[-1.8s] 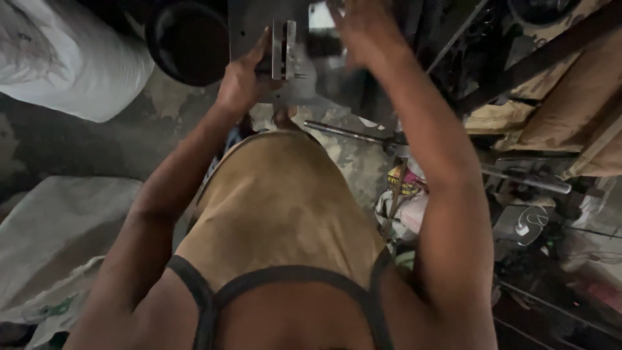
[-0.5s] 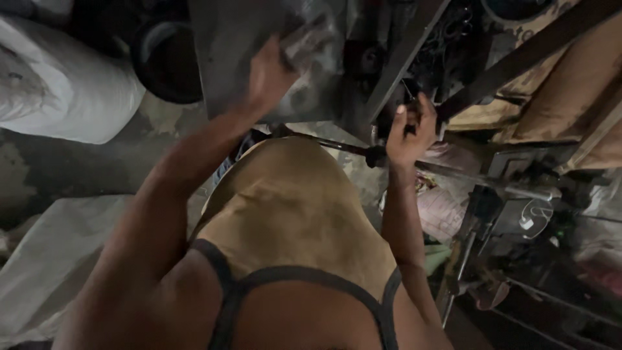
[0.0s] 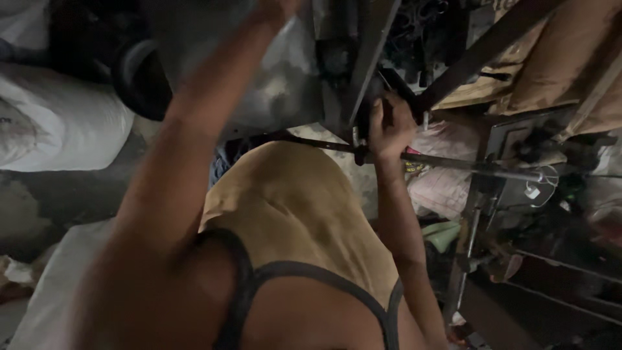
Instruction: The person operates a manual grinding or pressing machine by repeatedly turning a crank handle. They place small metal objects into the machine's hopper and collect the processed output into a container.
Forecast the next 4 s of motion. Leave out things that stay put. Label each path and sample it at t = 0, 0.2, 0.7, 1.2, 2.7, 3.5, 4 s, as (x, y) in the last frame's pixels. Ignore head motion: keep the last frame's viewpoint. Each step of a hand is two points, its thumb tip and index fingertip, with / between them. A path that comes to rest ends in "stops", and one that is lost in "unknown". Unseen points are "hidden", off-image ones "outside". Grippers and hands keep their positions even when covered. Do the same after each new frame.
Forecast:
long steel crank handle bar: (413, 158) (413, 158) (413, 158) (413, 158) (395, 144) (359, 139) (359, 157)
right hand: (380, 101)/(386, 94) (378, 98)/(383, 93) (376, 95)/(379, 93) (399, 95)/(401, 91) (537, 126)/(526, 121) (486, 110)/(478, 104) (514, 115)/(522, 105)

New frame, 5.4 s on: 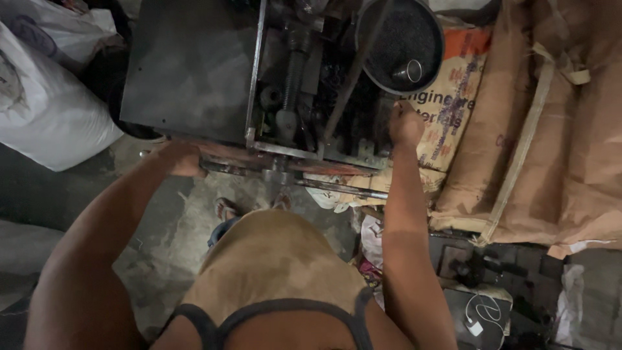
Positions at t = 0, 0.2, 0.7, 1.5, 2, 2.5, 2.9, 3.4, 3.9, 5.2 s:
long steel crank handle bar: (267, 175) (268, 175) (268, 175) (269, 176) (270, 175) (272, 181) (275, 171) (279, 168) (277, 171) (275, 174)
small black switch lever: hidden hidden hidden hidden hidden hidden (404, 138) (404, 146) (399, 153) (412, 144)
left hand: (203, 178)/(194, 165) (204, 177)/(195, 166) (205, 176)/(200, 168) (209, 174)/(194, 168) (210, 176)/(201, 164) (205, 179)/(195, 172) (215, 171)/(206, 158) (220, 172)/(204, 160) (218, 167)/(209, 156) (210, 168)/(202, 157)
right hand: (397, 104)/(398, 103) (398, 103)/(399, 102) (399, 103)/(400, 100) (401, 102)/(402, 100) (404, 103)/(404, 100) (426, 111)/(421, 103) (403, 125)/(407, 121) (406, 146)/(406, 138) (410, 148)/(405, 143) (423, 132)/(418, 132)

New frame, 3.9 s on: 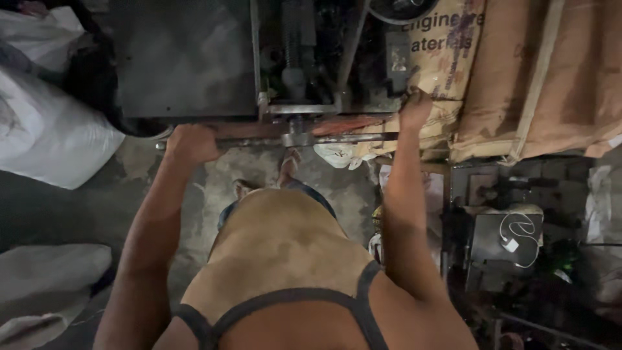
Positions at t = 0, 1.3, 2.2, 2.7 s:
long steel crank handle bar: (284, 141) (283, 145) (282, 150) (273, 147)
small black switch lever: (408, 94) (430, 70) stops
right hand: (419, 86)/(412, 82) (430, 65)/(424, 67) (422, 5)/(433, 2) outside

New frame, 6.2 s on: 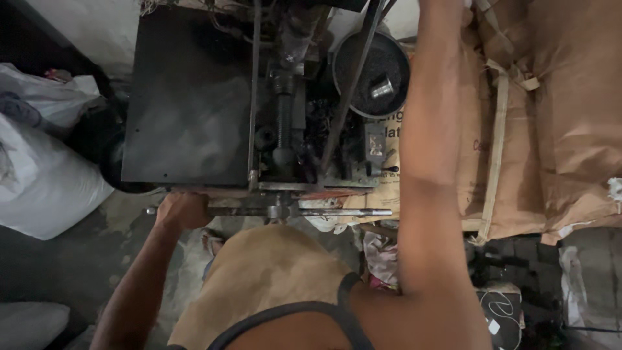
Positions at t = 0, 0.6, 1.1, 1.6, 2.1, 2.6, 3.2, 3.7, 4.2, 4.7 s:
long steel crank handle bar: (269, 211) (273, 211) (271, 210) (261, 215) (264, 213) (267, 210) (267, 211) (260, 218) (274, 219) (286, 213)
small black switch lever: (391, 169) (391, 169) (391, 169) hidden hidden hidden (376, 176) (373, 188) (369, 174) (369, 174)
left hand: (208, 212)/(205, 206) (213, 212)/(206, 204) (190, 220)/(179, 214) (188, 222)/(177, 216) (188, 221)/(181, 217) (189, 217)/(182, 215) (190, 220)/(186, 208) (178, 223)/(172, 216) (186, 230)/(181, 224) (210, 229)/(207, 207)

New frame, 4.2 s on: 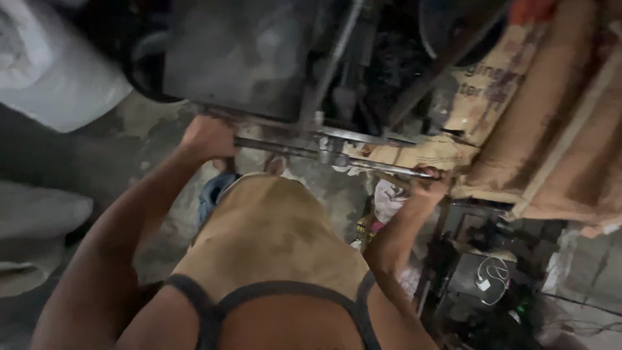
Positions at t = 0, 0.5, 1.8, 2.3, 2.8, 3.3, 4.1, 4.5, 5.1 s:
metal mold half with guide pins: hidden hidden hidden hidden (263, 17) (226, 53) (279, 48) (262, 77) (255, 90)
flat metal mold plate: hidden hidden hidden hidden hidden (238, 56) (262, 47) (274, 42) (274, 42)
long steel crank handle bar: (319, 156) (349, 160) (359, 174) (364, 191) stops
left hand: (231, 150)/(225, 141) (249, 150)/(248, 127) (271, 64)/(271, 52) unknown
right hand: (454, 170)/(445, 175) (473, 189)/(456, 191) (427, 175)/(427, 135) (388, 13)/(371, 27) (392, 63)/(375, 48) (337, 112)/(337, 122) (333, 109)/(336, 121) (337, 110)/(339, 121) (338, 117)/(339, 120)

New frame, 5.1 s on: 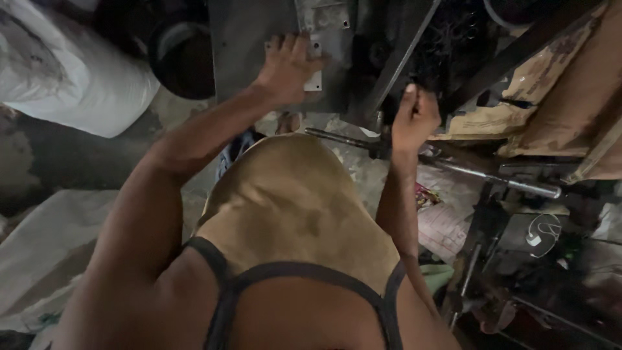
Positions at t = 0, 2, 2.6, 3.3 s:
metal mold half with guide pins: (309, 66) (267, 60) (265, 60) (286, 65)
flat metal mold plate: (326, 14) hidden (282, 66) (297, 76)
left hand: (316, 94)/(324, 57) (267, 94)/(249, 35) (263, 95)/(253, 38) (269, 107)/(280, 50)

